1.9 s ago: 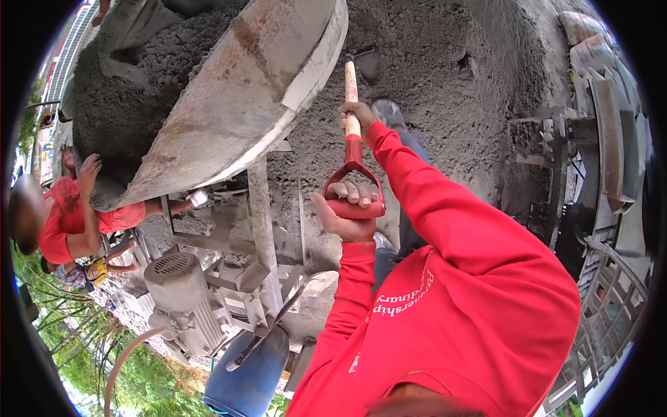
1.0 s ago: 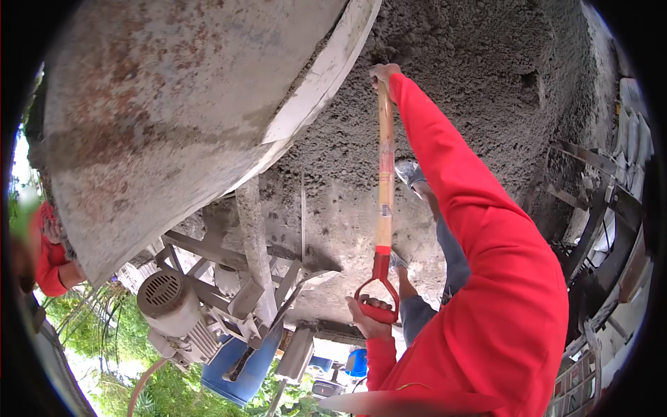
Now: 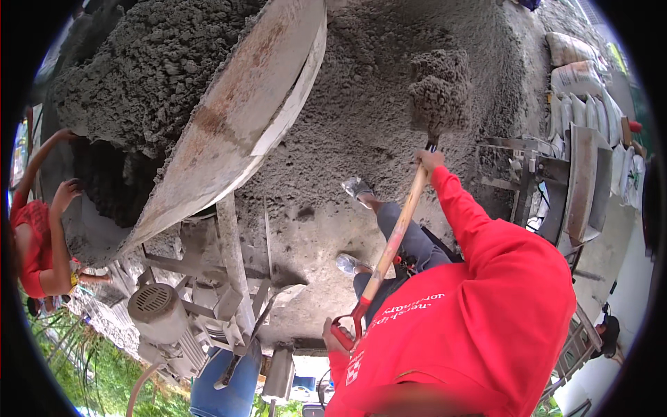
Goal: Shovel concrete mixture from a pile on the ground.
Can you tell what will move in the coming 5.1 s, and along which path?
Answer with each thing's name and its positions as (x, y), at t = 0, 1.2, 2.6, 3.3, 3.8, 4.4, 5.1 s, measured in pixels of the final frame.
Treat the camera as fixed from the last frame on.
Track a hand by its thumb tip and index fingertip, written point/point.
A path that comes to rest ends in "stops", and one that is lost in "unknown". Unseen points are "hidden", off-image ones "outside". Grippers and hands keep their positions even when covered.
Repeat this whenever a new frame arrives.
shovel with wooden shaft and red D-handle: (416, 190) (374, 333) (314, 327) (304, 321) (345, 325) (362, 314) (358, 331)
left hand: (329, 308)/(342, 312) (296, 398)/(301, 389) (304, 389)/(307, 385) (309, 382)/(311, 377) (326, 402)/(326, 398) (326, 384)/(324, 380) (333, 399)/(328, 393)
right hand: (418, 150)/(420, 154) (398, 257)/(401, 257) (310, 304)/(312, 306) (297, 304)/(302, 302) (336, 321)/(343, 317) (354, 300)/(354, 300) (353, 311)/(351, 312)

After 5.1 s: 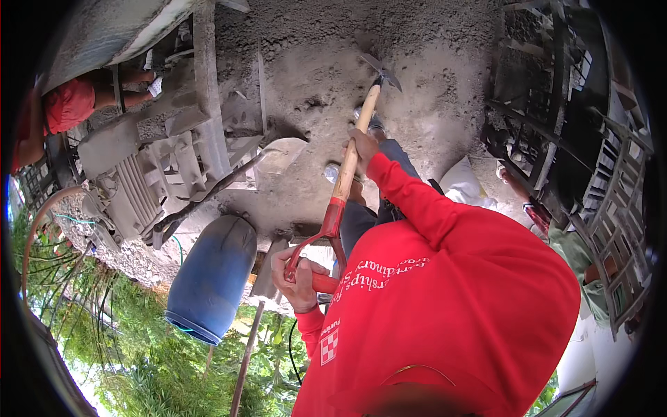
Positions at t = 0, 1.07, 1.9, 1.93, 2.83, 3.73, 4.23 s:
shovel with wooden shaft and red D-handle: (357, 138) (310, 222) (360, 234) (361, 229) (298, 203) (270, 168) (245, 173)
left hand: (305, 258)/(299, 249) (302, 312)/(304, 306) (359, 340)/(364, 334) (358, 340)/(362, 334) (294, 205)/(313, 158) (263, 189)/(270, 193) (277, 171)/(283, 171)
right hand: (353, 128)/(352, 135) (311, 195)/(317, 195) (349, 218)/(353, 216) (346, 214)/(352, 213) (295, 252)/(293, 189) (258, 141)/(295, 115) (188, 159)/(230, 129)

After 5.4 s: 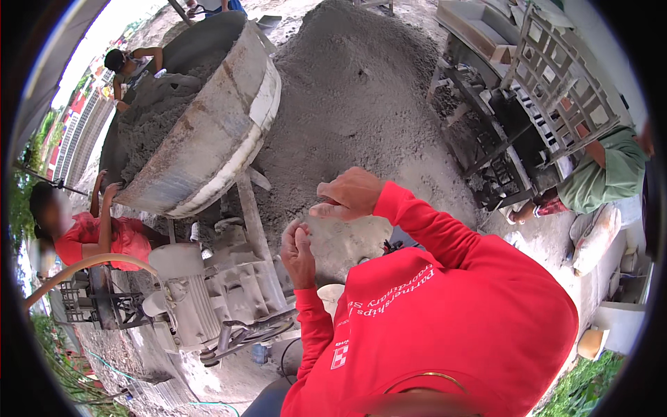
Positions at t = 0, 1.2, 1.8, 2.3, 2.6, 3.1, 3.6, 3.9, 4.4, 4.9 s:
shovel with wooden shaft and red D-handle: (336, 203) (384, 154) (389, 161) (399, 178) (367, 182) (338, 199) (288, 140) (281, 119) (306, 152) (313, 164)
left hand: (300, 231)/(298, 221) (397, 150)/(380, 157) (417, 151)/(405, 156) (427, 151)/(416, 155) (402, 147)/(389, 147) (335, 321)/(357, 315) (267, 179)/(278, 173) (275, 135)/(284, 132) (317, 226)/(331, 215) (328, 242)/(344, 240)
right hand: (320, 215)/(332, 198) (443, 203)/(441, 200) (393, 175)/(396, 178) (415, 198)/(417, 202) (366, 196)/(367, 209) (331, 200)/(336, 206) (285, 161)/(289, 163) (283, 134)/(285, 135) (311, 176)/(317, 179) (293, 150)/(297, 152)

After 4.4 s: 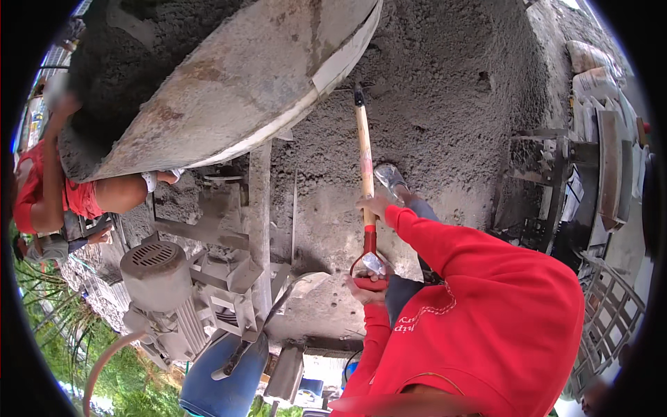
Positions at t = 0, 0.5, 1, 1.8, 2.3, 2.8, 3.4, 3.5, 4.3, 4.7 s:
shovel with wooden shaft and red D-handle: (366, 156) (363, 163) (410, 192) (471, 183) (377, 277) (394, 243) (374, 194) (383, 182) (390, 197) (434, 202)
left hand: (341, 279)/(362, 273) (344, 290)/(360, 291) (353, 305)/(373, 305) (350, 280)/(363, 286) (317, 398)/(329, 401) (352, 359)/(364, 356) (340, 275)/(357, 272) (346, 277)/(364, 275) (373, 336)/(387, 331) (364, 318)/(384, 317)
right hand: (357, 196)/(362, 199) (342, 116)/(345, 120) (398, 174)/(402, 180) (491, 133)/(489, 138) (368, 232)/(368, 235) (362, 228)/(365, 231) (362, 204)/(367, 212) (371, 211)/(379, 219) (372, 165)/(376, 168) (426, 163)/(430, 168)

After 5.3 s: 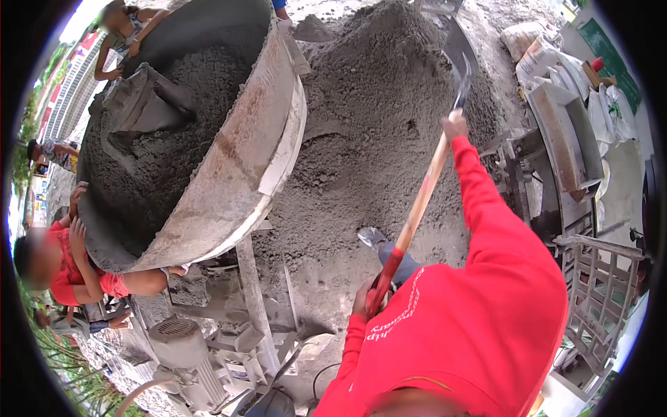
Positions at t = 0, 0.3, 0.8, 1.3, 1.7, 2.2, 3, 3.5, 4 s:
shovel with wooden shaft and red D-handle: (432, 177) (401, 279) (333, 315) (318, 257) (327, 254) (339, 242) (373, 254) (416, 153) (360, 310)
left hand: (371, 280)/(384, 285) (317, 371)/(328, 375) (321, 395)/(334, 395) (306, 319)/(321, 319) (324, 327)/(339, 321) (348, 338)/(364, 334) (338, 339)/(356, 333) (383, 270)/(391, 267) outside
right hand: (442, 117)/(449, 120) (405, 245)/(405, 247) (324, 302)/(328, 302) (310, 253)/(312, 254) (326, 258)/(331, 259) (317, 206)/(320, 208) (363, 229)/(366, 233) (403, 112)/(405, 115) (352, 284)/(353, 286)

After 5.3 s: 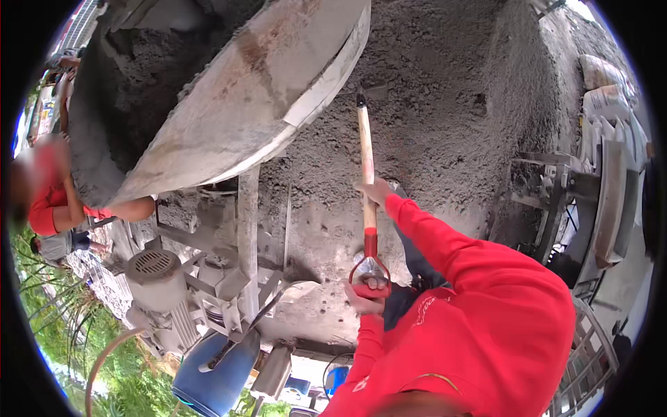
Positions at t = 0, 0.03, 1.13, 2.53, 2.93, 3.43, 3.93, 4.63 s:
shovel with wooden shaft and red D-handle: (367, 162) (365, 164) (392, 236) (340, 308) (332, 300) (346, 202) (347, 192) (385, 239)
left hand: (342, 280)/(367, 273) (345, 283)/(365, 277) (333, 344)/(351, 340) (292, 388)/(302, 389) (297, 373)/(307, 378) (308, 279)/(325, 281) (323, 296)/(336, 299) (334, 348)/(350, 343)
right hand: (355, 179)/(363, 184) (353, 186)/(364, 194) (382, 210)/(385, 214) (335, 265)/(338, 266) (318, 269)/(326, 266) (339, 193)/(342, 196) (341, 161)/(349, 171) (375, 209)/(379, 211)

